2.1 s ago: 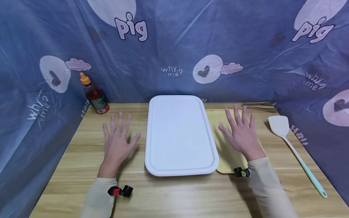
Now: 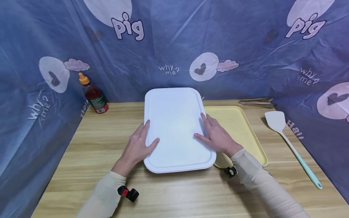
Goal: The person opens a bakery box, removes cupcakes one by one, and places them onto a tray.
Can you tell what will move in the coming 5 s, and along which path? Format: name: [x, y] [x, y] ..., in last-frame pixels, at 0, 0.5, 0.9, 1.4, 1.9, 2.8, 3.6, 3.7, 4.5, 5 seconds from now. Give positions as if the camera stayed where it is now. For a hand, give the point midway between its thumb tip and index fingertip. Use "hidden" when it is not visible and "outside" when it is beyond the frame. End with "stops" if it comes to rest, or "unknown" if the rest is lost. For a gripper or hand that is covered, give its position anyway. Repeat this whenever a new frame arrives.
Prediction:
white rectangular box lid: [176, 128] [169, 124] [146, 124] [118, 130] [105, 140] [105, 149] [111, 150] stops
left hand: [156, 130] [148, 128] [122, 128] [92, 136] [79, 144] [84, 151] [94, 148] [94, 144] [137, 136] [152, 137]
right hand: [202, 124] [197, 119] [175, 116] [144, 124] [126, 133] [124, 142] [128, 143] [126, 143] [154, 104] [167, 110]

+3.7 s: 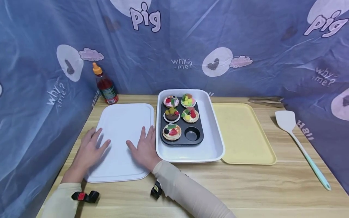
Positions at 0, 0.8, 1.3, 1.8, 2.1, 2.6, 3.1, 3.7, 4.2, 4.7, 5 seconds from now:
cupcake with strawberry, blackberry and leaf: [172, 131] [172, 131] [172, 131] [172, 131] [172, 131] [172, 132] [172, 132] [172, 132] [172, 130] [180, 128] [182, 129]
left hand: [106, 135] [149, 129] [163, 131] stops
right hand: [138, 135] [167, 98] [180, 104] [178, 124] [177, 130] [176, 133] [177, 133] [176, 134] [176, 132] [185, 128] [187, 129]

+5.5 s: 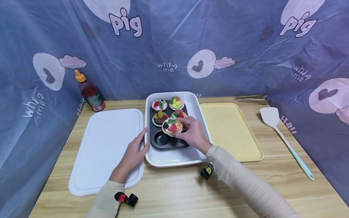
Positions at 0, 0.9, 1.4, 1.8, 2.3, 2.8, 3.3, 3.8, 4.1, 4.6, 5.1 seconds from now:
cupcake with strawberry, blackberry and leaf: [172, 127] [197, 114] [210, 106] [213, 105] [210, 107] [208, 107] stops
right hand: [178, 127] [203, 115] [217, 107] [218, 105] [217, 108] [215, 108] [214, 107] [214, 108] [216, 107] [216, 101] [203, 100]

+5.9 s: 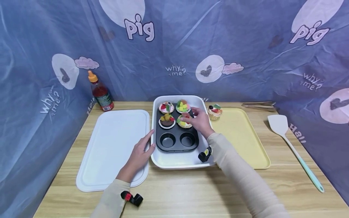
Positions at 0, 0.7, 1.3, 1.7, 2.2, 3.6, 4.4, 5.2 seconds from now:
yellow cupcake with strawberry and mixed fruit: [185, 121] [185, 121] [185, 121] [185, 121] [185, 121] [184, 121] [184, 119] [191, 112]

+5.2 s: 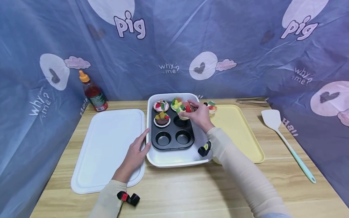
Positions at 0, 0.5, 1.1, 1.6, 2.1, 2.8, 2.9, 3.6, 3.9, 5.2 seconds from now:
yellow cupcake with strawberry and mixed fruit: [185, 110] [203, 100] [227, 102] [229, 108] [228, 109] [228, 110] [228, 110] [228, 110] [228, 110] hidden
right hand: [187, 107] [207, 97] [233, 97] [235, 103] [234, 104] [233, 105] [233, 105] [234, 105] [234, 105] [223, 90]

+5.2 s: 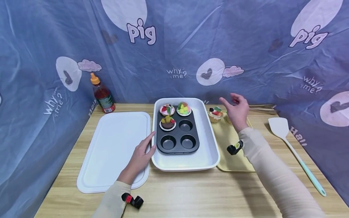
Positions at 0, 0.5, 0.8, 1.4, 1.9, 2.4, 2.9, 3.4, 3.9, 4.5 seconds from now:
right hand: [230, 96] [206, 99] [195, 102] [181, 108] [174, 115] [172, 118] [171, 121] [169, 121] stops

